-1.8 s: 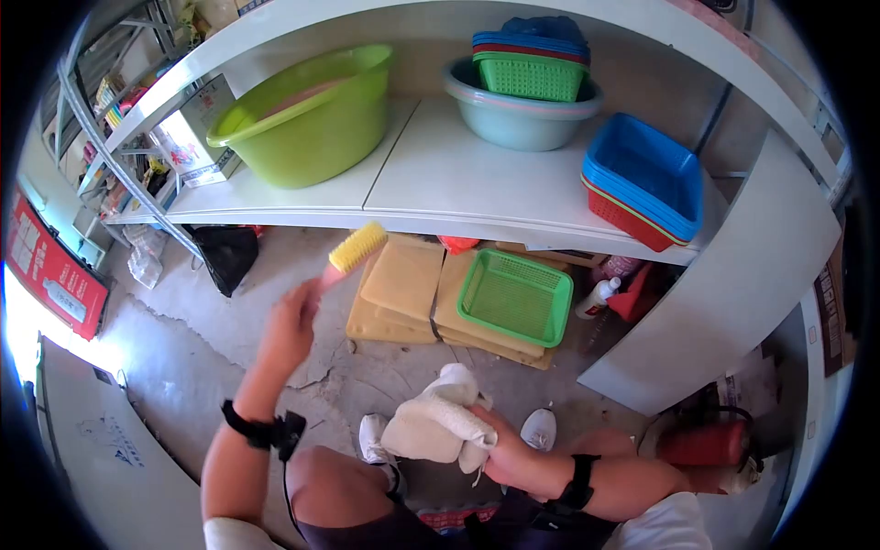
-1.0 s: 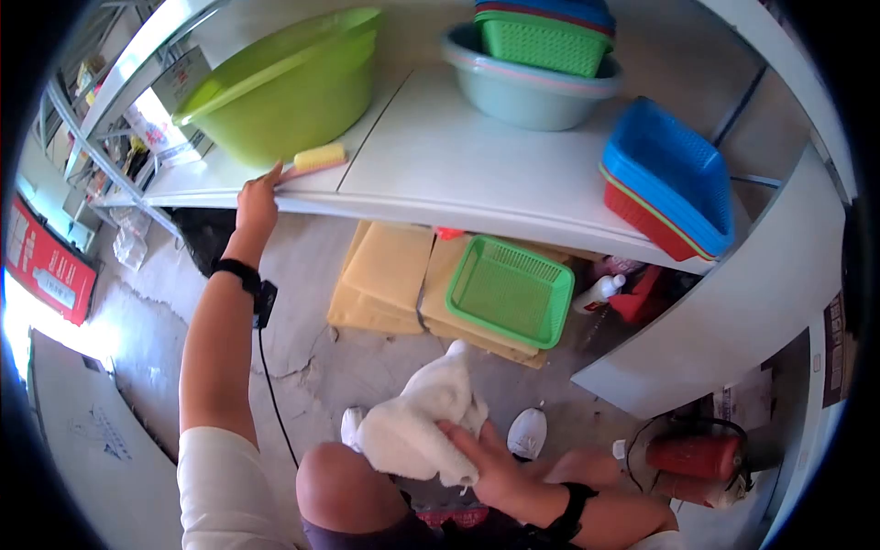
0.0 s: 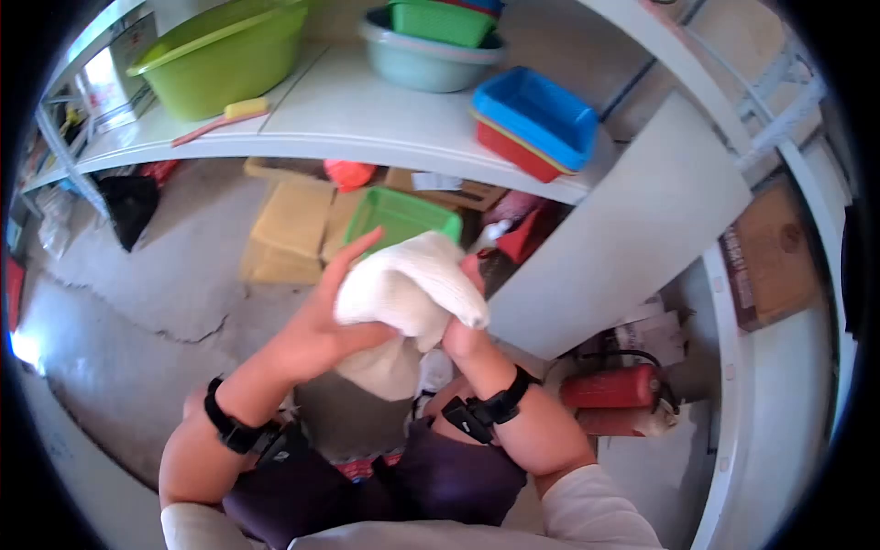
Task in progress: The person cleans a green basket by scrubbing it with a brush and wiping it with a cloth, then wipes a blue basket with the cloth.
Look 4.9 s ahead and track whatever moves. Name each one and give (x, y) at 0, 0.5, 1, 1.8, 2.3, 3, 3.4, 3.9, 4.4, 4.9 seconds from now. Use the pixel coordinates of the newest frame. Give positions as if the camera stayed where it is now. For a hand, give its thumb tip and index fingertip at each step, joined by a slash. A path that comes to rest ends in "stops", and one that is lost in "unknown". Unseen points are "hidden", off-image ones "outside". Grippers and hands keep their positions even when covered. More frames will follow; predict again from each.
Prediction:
cream cloth: (406, 302) (326, 241) (308, 247) (173, 208) (187, 241) (196, 221) (241, 254) (247, 279) (221, 243) (206, 236)
blue plastic mesh basket: (536, 113) (536, 113) (536, 111) (294, 203) (313, 207) (324, 286) (347, 244) (355, 221) (343, 218) (335, 236)
left hand: (396, 324)/(385, 242) (300, 240)/(321, 237) (288, 240)/(310, 236) (179, 235)/(242, 213) (201, 254)/(234, 237) (188, 237)/(223, 237) (265, 267)/(288, 281) (256, 262)/(294, 262) (274, 285)/(270, 260) (239, 268)/(235, 248)
right hand: (464, 256)/(425, 241) (538, 144)/(552, 128) (564, 132)/(567, 132) (349, 349)/(337, 333) (378, 262)/(421, 182) (406, 314)/(399, 251) (408, 285)/(416, 228) (392, 270)/(415, 230) (390, 248)/(400, 230) (414, 249)/(411, 236)

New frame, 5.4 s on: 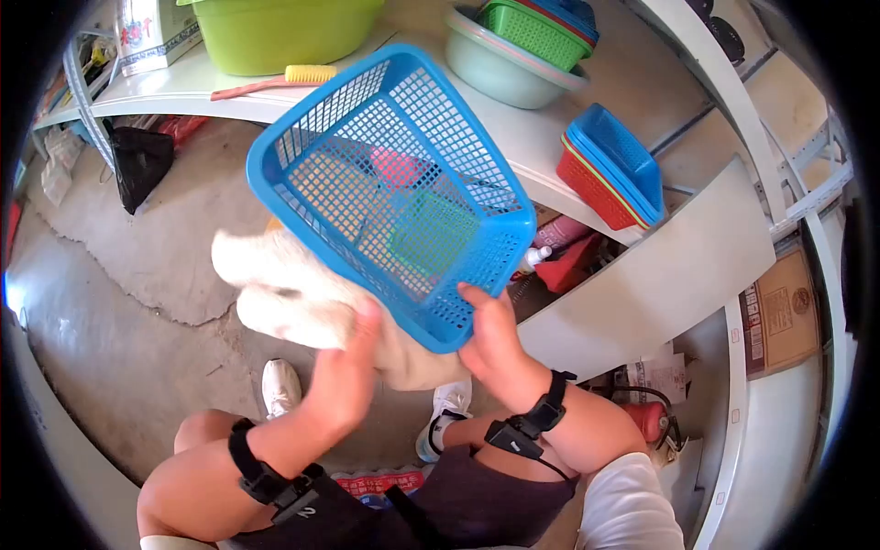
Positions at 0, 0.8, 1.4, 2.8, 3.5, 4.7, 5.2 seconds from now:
cream cloth: (316, 302) (315, 219) (305, 270) (320, 282) (303, 292) (327, 292) (357, 301)
blue plastic mesh basket: (395, 199) (437, 257) (451, 228) (419, 203) (421, 262) (461, 242) (461, 242)
left hand: (368, 303)/(369, 293) (339, 309)/(335, 273) (377, 280)/(378, 272) (406, 299)/(399, 280) (319, 313)/(310, 309) (341, 327)/(333, 317) (367, 339)/(359, 324)
right hand: (459, 285)/(457, 259) (494, 273)/(499, 241) (504, 270)/(505, 242) (489, 273)/(511, 240) (499, 269)/(475, 287) (500, 269)/(502, 250) (638, 213)/(648, 199)

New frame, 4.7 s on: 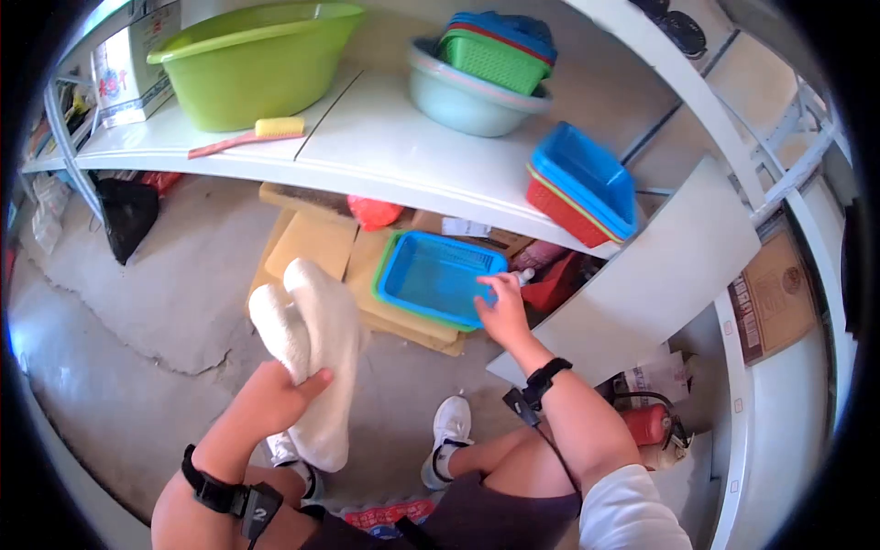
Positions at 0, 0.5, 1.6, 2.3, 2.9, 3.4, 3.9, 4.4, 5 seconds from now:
cream cloth: (314, 344) (342, 350) (339, 347) (328, 325) (220, 289) (187, 266) (257, 300) (383, 408) (213, 293)
blue plastic mesh basket: (584, 176) (584, 176) (591, 179) (606, 158) (382, 251) (377, 270) (401, 228) (400, 205) (401, 249)
left hand: (329, 375)/(322, 366) (354, 385)/(347, 370) (352, 382)/(344, 364) (335, 345)/(335, 334) (302, 335)/(296, 298) (194, 283)/(234, 270) (290, 310)/(311, 300) (251, 339)/(349, 321) (293, 340)/(291, 310)
right hand: (481, 300)/(481, 282) (610, 229)/(619, 213) (616, 221)/(618, 219) (639, 237)/(644, 231) (503, 347)/(551, 270) (510, 335)/(505, 275) (505, 319)/(526, 265) (469, 334)/(502, 283) (478, 306)/(515, 256)

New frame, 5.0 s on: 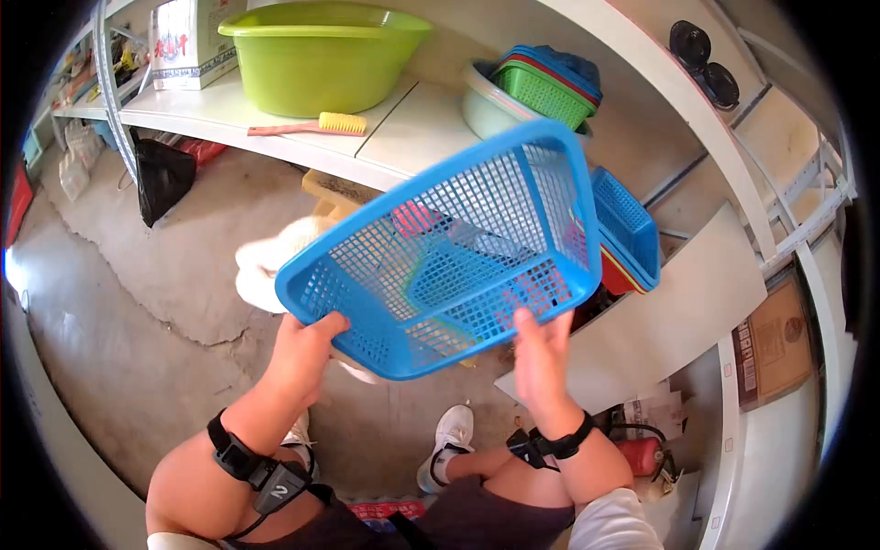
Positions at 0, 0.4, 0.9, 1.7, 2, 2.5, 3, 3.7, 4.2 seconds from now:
cream cloth: (272, 264) (273, 240) (296, 237) (369, 351) (304, 274) (356, 302) (429, 414) (422, 391) (274, 209)
blue plastic mesh basket: (451, 254) (446, 288) (463, 279) (432, 230) (434, 244) (500, 266) (470, 266) (412, 223) (396, 251)
left hand: (346, 319)/(345, 293) (327, 325)/(328, 298) (312, 275)/(321, 256) (425, 361)/(421, 335) (357, 333)/(358, 301) (396, 333)/(387, 304) (422, 392)/(409, 354) (413, 346)/(400, 312) (287, 293)/(318, 265)
right hand: (518, 312)/(552, 273) (529, 319)/(549, 281) (547, 307)/(549, 283) (477, 343)/(508, 305) (522, 321)/(544, 273) (535, 320)/(542, 287) (516, 318)/(516, 294) (460, 346)/(486, 313) (469, 356)/(467, 326)

